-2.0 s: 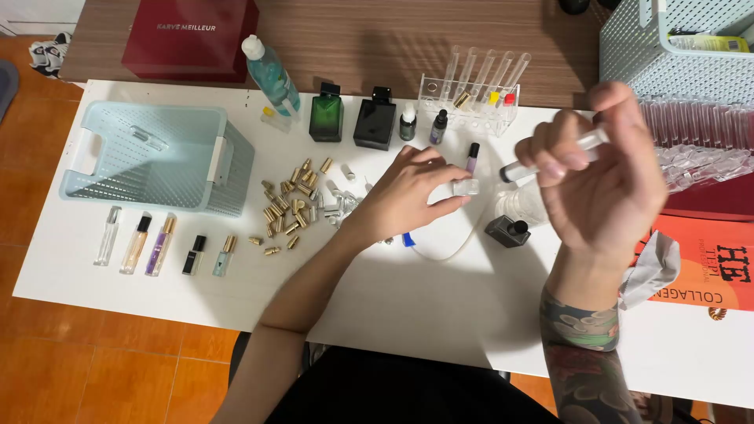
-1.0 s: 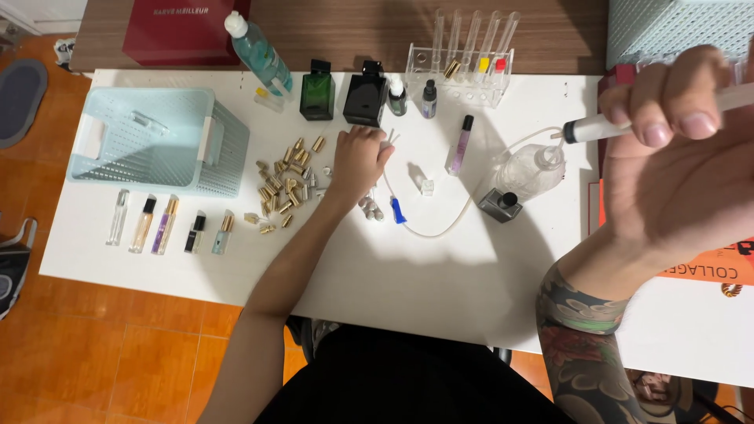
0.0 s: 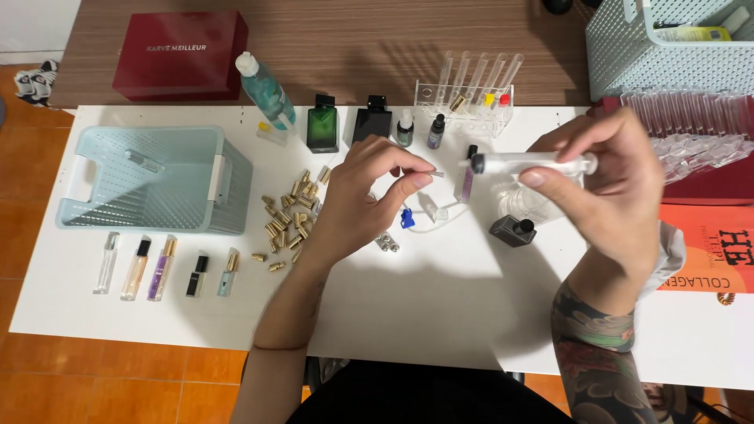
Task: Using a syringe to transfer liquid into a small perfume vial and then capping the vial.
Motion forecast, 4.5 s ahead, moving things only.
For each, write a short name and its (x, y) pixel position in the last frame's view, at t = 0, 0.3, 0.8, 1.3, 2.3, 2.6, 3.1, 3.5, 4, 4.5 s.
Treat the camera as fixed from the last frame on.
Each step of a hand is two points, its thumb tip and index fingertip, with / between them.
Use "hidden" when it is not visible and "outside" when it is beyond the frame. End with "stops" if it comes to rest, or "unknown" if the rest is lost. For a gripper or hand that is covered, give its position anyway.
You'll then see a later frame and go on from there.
clear plastic syringe: (533, 164) (507, 160) (493, 171) (473, 184) (644, 144) (693, 153) (584, 240) (493, 216) (462, 211) (454, 218)
clear tube with blue clamp: (406, 218) (383, 219) (377, 215) (385, 213) (435, 165) (451, 161) (425, 224) (414, 211) (415, 193) (407, 185)
left hand: (427, 179)/(427, 171) (416, 165)/(422, 152) (416, 161)/(418, 151) (391, 156)/(403, 163) (440, 175)/(458, 169) (456, 192)/(456, 129) (508, 256)/(535, 206) (464, 194)/(499, 200) (433, 168)/(461, 191) (419, 160)/(445, 184)
right hand: (532, 172)/(563, 147) (488, 176)/(493, 141) (470, 180)/(476, 152) (454, 191)/(457, 170) (624, 143)/(637, 133) (679, 160)/(688, 146) (584, 240)/(605, 216) (515, 236)/(516, 245) (472, 243)/(478, 246) (468, 264)/(474, 266)

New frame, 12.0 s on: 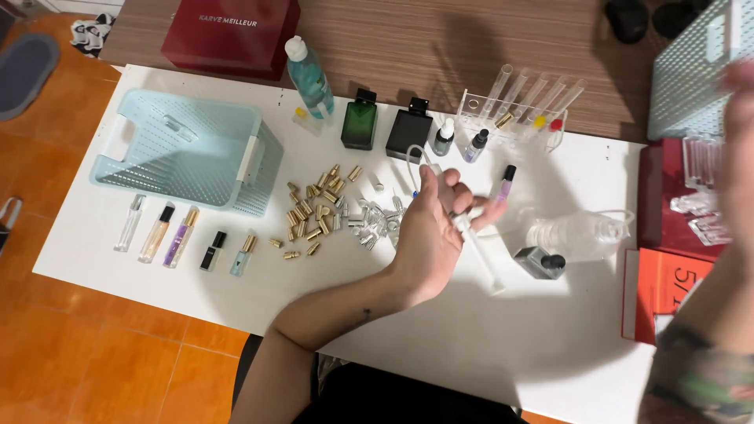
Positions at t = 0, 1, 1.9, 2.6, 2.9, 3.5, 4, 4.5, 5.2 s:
clear plastic syringe: (464, 226) (735, 222) (709, 201) (631, 221) (622, 227) (623, 248) (608, 303) (513, 283) (525, 276)
clear tube with blue clamp: (416, 192) (493, 297) (511, 306) (478, 292) (477, 298) (478, 317) (482, 301) (481, 274) (484, 247)
left hand: (422, 167)/(456, 188) (567, 305)/(603, 302) (505, 288)/(527, 270) (508, 245)/(507, 234) (504, 247)/(508, 244) (500, 260)/(502, 273) (459, 208)/(468, 225) (368, 159)/(392, 167) (488, 253)/(501, 214)
right hand: (745, 94)/(721, 98) outside outside/(704, 242) outside/(649, 251) (733, 221)/(639, 258) (751, 243)/(638, 279) (581, 332)/(573, 282) (500, 297)/(482, 257) (539, 284)/(494, 244)

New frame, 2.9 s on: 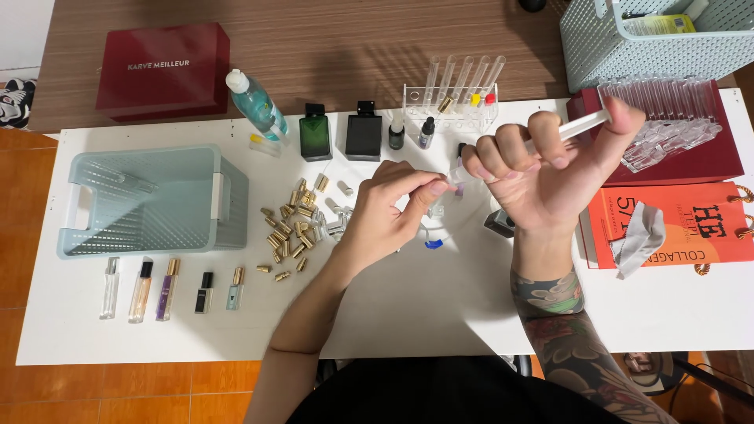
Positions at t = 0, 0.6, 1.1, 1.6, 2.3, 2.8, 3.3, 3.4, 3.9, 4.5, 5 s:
clear plastic syringe: (542, 139) (546, 158) (542, 209) (464, 222) (473, 211) (470, 212) (465, 203) (463, 203) (455, 200) (582, 160) (742, 149)
clear tube with blue clamp: (434, 244) (439, 262) (440, 247) (435, 222) (432, 196) (408, 177) (421, 183) (420, 185) (440, 211) (445, 263) (414, 261)
left hand: (443, 186)/(446, 182) (443, 199)/(449, 213) (392, 160)/(407, 176) (288, 133)/(315, 135) (431, 197)/(434, 157) (401, 166)/(404, 140) (408, 172)/(416, 169) (408, 173)/(414, 172) (410, 185)/(417, 180) (425, 249)/(434, 236) (396, 246)/(397, 224)
right hand: (628, 107)/(561, 162) (644, 121)/(564, 182) (525, 241)/(510, 200) (456, 238)/(431, 205) (487, 215)/(438, 190) (482, 218)/(428, 179) (434, 204)/(428, 185) (434, 204)/(430, 185) (419, 197)/(439, 194) (548, 151)/(551, 153) (716, 117)/(684, 134)

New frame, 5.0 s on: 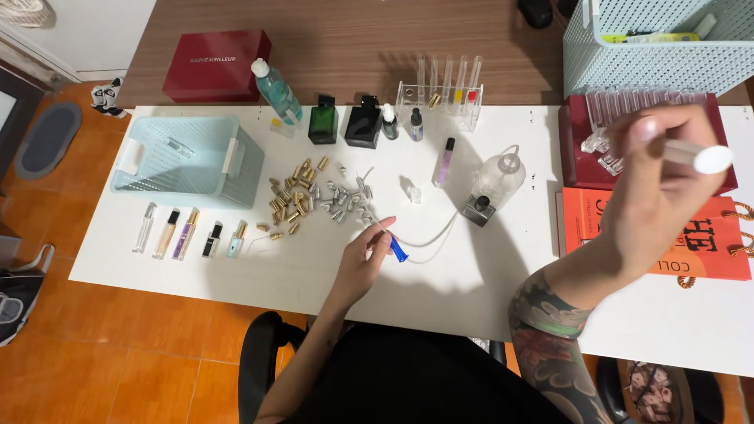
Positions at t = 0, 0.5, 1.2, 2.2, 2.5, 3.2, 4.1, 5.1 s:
clear plastic syringe: (672, 151) (688, 141) (625, 92) (577, 96) (587, 107) (597, 112) (503, 113) (448, 118)
small clear glass vial: (415, 194) (415, 194) (415, 194) (419, 164) (443, 120) (451, 105) (430, 132) (412, 145)
clear tube with blue clamp: (397, 249) (395, 234) (395, 204) stops
left hand: (388, 238)/(394, 221) (399, 224)/(388, 195) (424, 198)/(413, 169) (433, 199)/(424, 186) (453, 173)/(441, 159) (450, 178)/(442, 160) (459, 194)/(454, 173) (457, 197)/(452, 177)
right hand: (642, 120)/(626, 139) (696, 116)/(675, 133) (716, 123)/(695, 124) (711, 128)/(605, 147) (697, 115)/(626, 167) (668, 105)/(627, 156) (598, 108)/(553, 152) (526, 123)/(514, 120)

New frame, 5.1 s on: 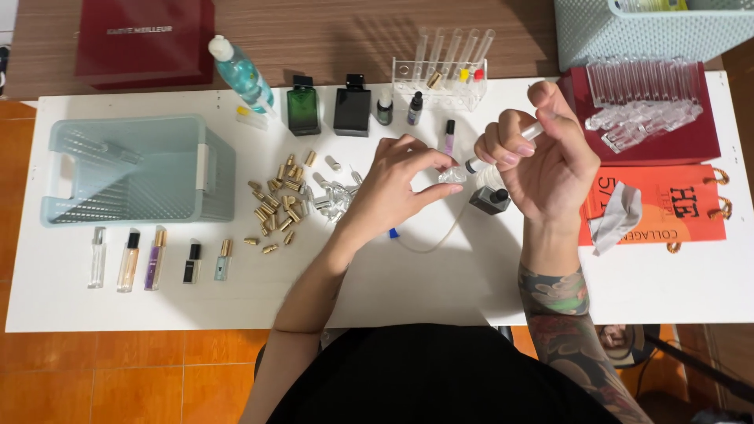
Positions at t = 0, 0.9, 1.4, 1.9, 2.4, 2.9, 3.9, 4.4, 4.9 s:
clear plastic syringe: (507, 146) (469, 155) (485, 144) (469, 132) (540, 138) (452, 190) (436, 188) stops
small clear glass vial: (451, 175) (441, 170) (442, 166) (419, 158) (429, 140) (396, 123) (401, 122) (435, 141) (460, 160)
silver spray pump with dip tube: hidden hidden hidden hidden hidden hidden hidden (551, 109) (503, 122)
left hand: (458, 192)/(450, 168) (450, 186)/(440, 162) (443, 184)/(432, 158) (425, 175)/(410, 153) (433, 157)/(424, 133) (403, 137)/(389, 117) (409, 136)/(394, 111) (439, 160)/(428, 134) (466, 179)/(463, 151)
right hand: (547, 113)/(535, 111) (495, 144)/(496, 125) (486, 156)/(498, 113) (461, 157)/(470, 118) (542, 138)/(580, 107) (448, 194)/(445, 174) (399, 160)/(406, 150) (536, 111)/(543, 91) (507, 126)/(509, 102)

